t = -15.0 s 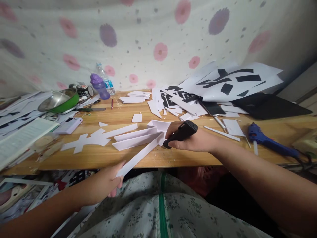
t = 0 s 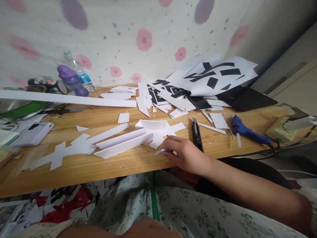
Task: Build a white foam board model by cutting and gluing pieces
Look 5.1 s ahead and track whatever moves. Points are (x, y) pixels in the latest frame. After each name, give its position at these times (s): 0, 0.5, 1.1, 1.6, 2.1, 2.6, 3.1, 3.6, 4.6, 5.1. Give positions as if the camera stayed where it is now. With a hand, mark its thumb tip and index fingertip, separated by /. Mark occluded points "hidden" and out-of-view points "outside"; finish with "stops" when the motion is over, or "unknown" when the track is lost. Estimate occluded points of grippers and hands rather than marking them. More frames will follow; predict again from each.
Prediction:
black utility knife: (197, 136) (197, 136) (197, 136) (197, 136) (197, 136) (197, 140) (205, 144) (204, 182) (203, 189) (205, 186)
small white foam board rectangle: (160, 151) (162, 150) (161, 150) (157, 154) (161, 156) (161, 157) (166, 157) (179, 166) (185, 172) (183, 173)
right hand: (165, 152)/(161, 153) (165, 150)/(163, 151) (167, 149)/(163, 148) (165, 152)/(163, 153) (164, 148)/(164, 153) (190, 136)/(195, 123) (205, 154)/(206, 150) (203, 193)/(192, 166) (202, 201)/(200, 179) (204, 199)/(201, 177)

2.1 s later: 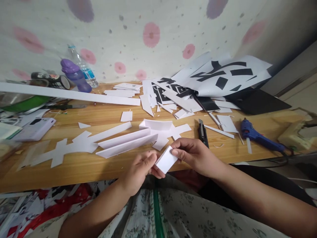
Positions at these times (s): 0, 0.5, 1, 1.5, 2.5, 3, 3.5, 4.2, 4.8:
black utility knife: (203, 135) (203, 143) (215, 149) (215, 192) (214, 199) (216, 196) (212, 203) (211, 200) (214, 196)
small white foam board rectangle: (166, 160) (167, 161) (173, 162) (186, 172) (194, 180) (192, 180) (192, 183) (193, 186) (193, 191)
left hand: (158, 154)/(163, 165) (173, 155)/(164, 153) (177, 162)/(173, 166) (190, 173)/(184, 178) (202, 182)/(198, 185) (198, 185)/(194, 187) (197, 183)/(194, 191) (199, 184)/(194, 193) (194, 187)/(191, 194)
right hand: (170, 152)/(170, 156) (196, 139)/(201, 125) (213, 160)/(215, 155) (214, 205)/(199, 172) (213, 214)/(208, 187) (215, 212)/(209, 185) (214, 219)/(206, 190) (211, 216)/(206, 187) (213, 211)/(208, 184)

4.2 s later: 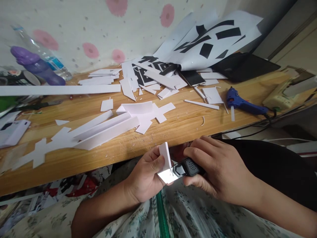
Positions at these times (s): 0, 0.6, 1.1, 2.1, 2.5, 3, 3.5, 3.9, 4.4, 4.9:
black utility knife: (184, 169) (187, 164) (193, 159) (209, 142) (203, 140) (189, 162) (187, 162) (188, 158) (188, 153) (204, 139)
small white foam board rectangle: (165, 159) (167, 164) (170, 172) (173, 166) (177, 168) (170, 164) (170, 170) (173, 176) (171, 175) (173, 165)
left hand: (169, 156)/(168, 165) (167, 160)/(167, 167) (169, 166)/(167, 173) (176, 164)/(172, 163) (179, 163)/(174, 163) (169, 154)/(169, 166) (163, 157)/(168, 177) (165, 161)/(172, 182) (165, 162)/(168, 182) (172, 156)/(172, 163)
right hand: (183, 183)/(185, 158) (185, 178)/(187, 155) (189, 170)/(191, 151) (202, 152)/(198, 151) (184, 155)/(187, 158) (188, 159)/(183, 156) (190, 156)/(183, 154) (190, 153)/(184, 150) (191, 154)/(186, 150) (188, 146)/(184, 147)

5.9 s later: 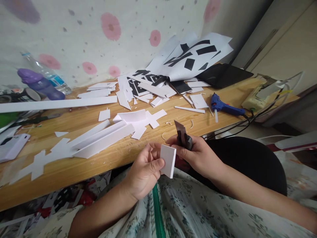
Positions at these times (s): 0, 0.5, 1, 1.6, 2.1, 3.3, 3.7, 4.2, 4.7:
black utility knife: (184, 138) (178, 157) (178, 158) (179, 157) (179, 147) (179, 154) (177, 157) (178, 158) (178, 154)
small white foam board rectangle: (168, 161) (160, 157) (162, 163) (163, 168) (166, 177) (161, 154) (161, 155) (162, 158) (163, 164)
left hand: (165, 160)/(161, 148) (159, 158)/(157, 142) (158, 163)/(155, 149) (159, 166)/(157, 152) (160, 173)/(158, 157) (168, 171)/(159, 140) (169, 174)/(157, 143) (169, 177)/(157, 145) (170, 184)/(157, 148)
right hand: (171, 147)/(169, 146) (178, 153)/(177, 151) (179, 150)/(177, 151) (177, 151)/(177, 150) (184, 145)/(181, 147) (177, 151)/(174, 148) (177, 151)/(177, 153) (178, 151)/(177, 152) (181, 150)/(179, 148)

